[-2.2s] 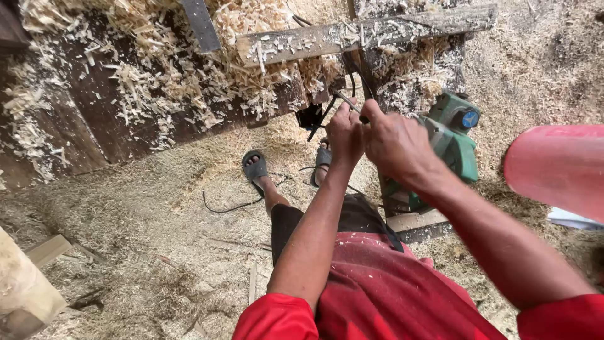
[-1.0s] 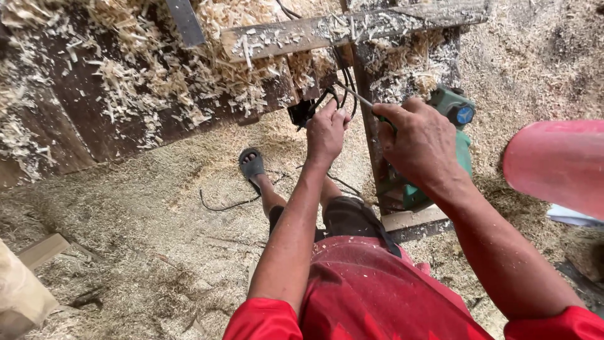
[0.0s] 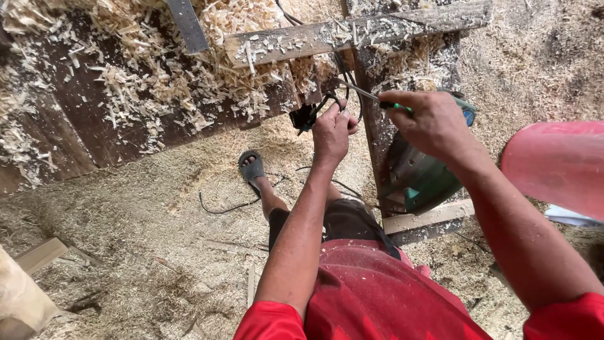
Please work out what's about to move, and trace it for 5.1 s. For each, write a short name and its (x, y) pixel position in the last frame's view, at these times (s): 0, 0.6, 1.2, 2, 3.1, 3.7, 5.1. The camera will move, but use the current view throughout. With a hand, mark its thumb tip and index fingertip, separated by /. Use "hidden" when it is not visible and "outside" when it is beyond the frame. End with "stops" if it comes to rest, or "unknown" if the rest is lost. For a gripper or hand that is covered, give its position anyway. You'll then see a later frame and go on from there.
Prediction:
green and black screwdriver: (385, 103) (383, 97) (370, 93) (368, 100) (357, 119) (378, 106) (357, 95)
left hand: (346, 110)/(347, 101) (350, 105)/(356, 96) (345, 107)/(352, 99) (345, 107)/(353, 94) (343, 112)/(350, 100) (345, 108)/(352, 98) (350, 103)/(356, 90)
right hand: (391, 111)/(383, 100) (391, 103)/(385, 93) (376, 97)/(373, 92) (376, 99)/(373, 96) (370, 125)/(367, 119) (383, 120)/(379, 106) (360, 97)/(356, 94)

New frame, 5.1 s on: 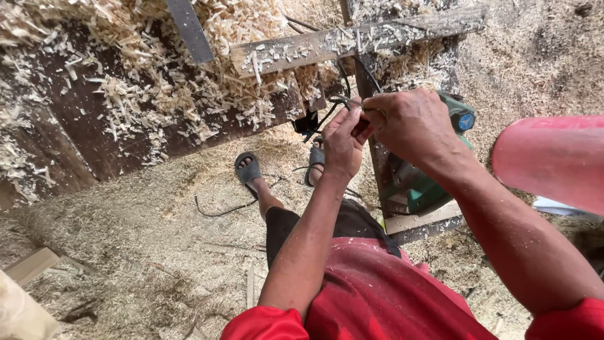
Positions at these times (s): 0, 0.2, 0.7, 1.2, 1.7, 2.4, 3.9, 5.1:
green and black screwdriver: (364, 107) (359, 107) (360, 106) (342, 113) (406, 104) (411, 86) (404, 77) (404, 77)
black electrical cable: (343, 102) (343, 103) (341, 102) (337, 110) (346, 121) (348, 123) (329, 125) (309, 130)
left hand: (353, 111)/(359, 98) (353, 112)/(361, 99) (353, 111)/(359, 99) (348, 118)/(362, 114) (359, 123)/(363, 120) (364, 126)/(364, 123) (276, 236)/(274, 228) (321, 155)/(321, 141)
right hand: (368, 110)/(363, 106) (365, 112)/(358, 109) (370, 114)/(364, 107) (357, 126)/(357, 124) (402, 116)/(407, 114) (418, 108)/(413, 82) (339, 110)/(347, 114) (322, 124)/(323, 121)

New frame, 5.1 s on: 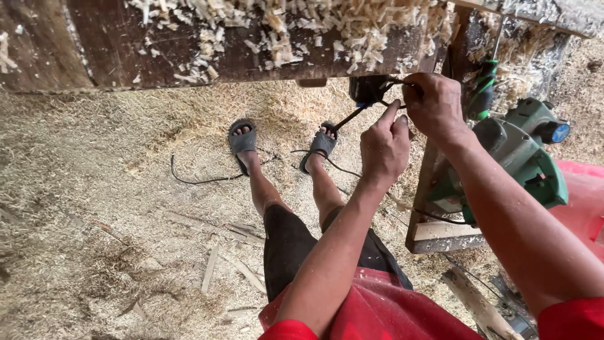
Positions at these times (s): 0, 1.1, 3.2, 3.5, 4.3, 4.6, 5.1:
black electrical cable: (389, 87) (401, 87) (386, 82) (387, 80) (391, 81) (395, 76) (390, 81)
left hand: (402, 116)/(396, 103) (413, 87)/(420, 84) (415, 107)/(394, 79) (420, 111)/(389, 71) (416, 115)/(403, 94) (417, 123)/(396, 75) (415, 125)/(391, 82)
right hand: (405, 84)/(404, 82) (432, 79)/(426, 78) (431, 63)/(423, 68) (416, 70)/(417, 74) (419, 73)/(423, 80) (431, 67)/(428, 79) (428, 70)/(431, 89)

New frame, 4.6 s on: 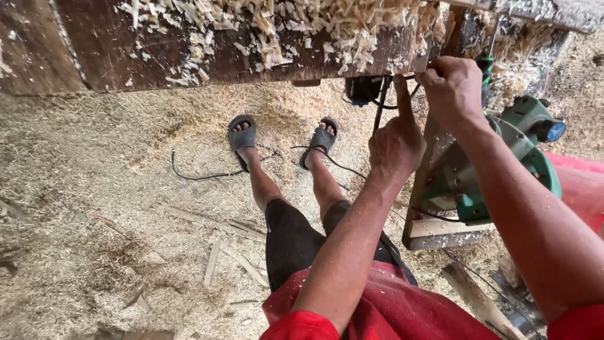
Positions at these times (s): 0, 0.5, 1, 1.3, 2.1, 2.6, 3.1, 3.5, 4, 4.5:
black electrical cable: (390, 80) (386, 84) (383, 87) (382, 86) (383, 89) (379, 86) (387, 86) (390, 85) (391, 83) (384, 87)
left hand: (412, 128)/(390, 80) (411, 129)/(386, 86) (407, 128)/(384, 84) (408, 127)/(388, 87) (409, 124)/(388, 95) (424, 117)/(398, 105) (405, 121)/(374, 78) (398, 120)/(375, 76) (410, 120)/(377, 76) (330, 207)/(317, 182)
right hand: (427, 71)/(424, 83) (424, 72)/(427, 93) (418, 74)/(423, 91) (423, 73)/(422, 93) (415, 87)/(427, 94) (407, 83)/(416, 89) (404, 97)/(401, 85) (405, 99)/(400, 86) (439, 121)/(436, 116) (380, 126)/(370, 122)

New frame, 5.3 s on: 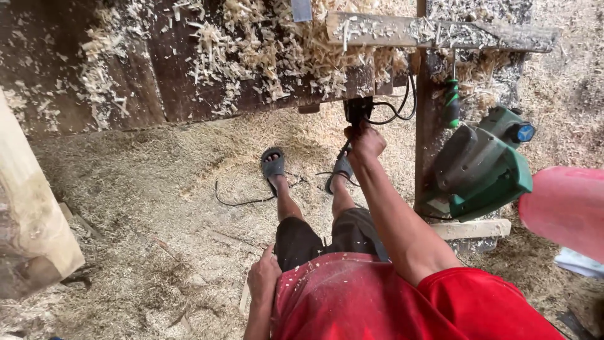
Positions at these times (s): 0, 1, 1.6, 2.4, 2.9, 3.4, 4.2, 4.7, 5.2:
black electrical cable: (377, 105) (380, 108) (380, 101) (383, 97) (401, 106) (403, 95) (370, 112) (375, 113) (355, 103)
left hand: (273, 258)/(270, 246) (283, 253)/(280, 245) (286, 247)/(280, 242) (287, 247)/(283, 239) (293, 234)/(286, 226) (292, 234)/(284, 224) (382, 123)/(384, 112) (382, 113)/(376, 106) (378, 97)/(377, 97)
right hand: (359, 118)/(361, 125) (364, 122)/(356, 124) (382, 132)/(379, 135) (411, 96)/(402, 98) (446, 76)/(443, 83) (417, 95)/(431, 94) (397, 118)/(392, 116) (395, 132)/(392, 109) (383, 117)/(380, 105)

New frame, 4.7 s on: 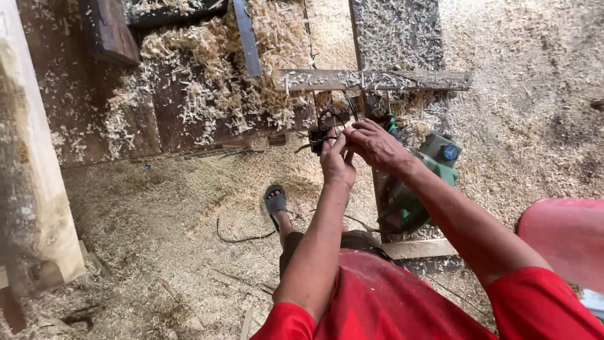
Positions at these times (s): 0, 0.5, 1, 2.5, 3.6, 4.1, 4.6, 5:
green and black screwdriver: (391, 118) (391, 118) (391, 118) (358, 126) (366, 99) (369, 110) stops
black electrical cable: (332, 135) (312, 129) (352, 97) (336, 96) (325, 91) (327, 95) (328, 96) (332, 88)
left hand: (339, 134)/(334, 129) (328, 122)/(329, 122) (350, 109)/(354, 102) (342, 100)/(348, 110) (331, 95)/(340, 97) (332, 98)/(339, 98) (331, 102)/(339, 107) (336, 93)/(343, 102)
right hand: (350, 147)/(343, 130) (338, 137)/(333, 128) (391, 136)/(389, 124) (355, 136)/(364, 125) (368, 101)/(373, 101) (370, 115)/(377, 106) (376, 102)/(378, 109) (371, 103)/(372, 113)

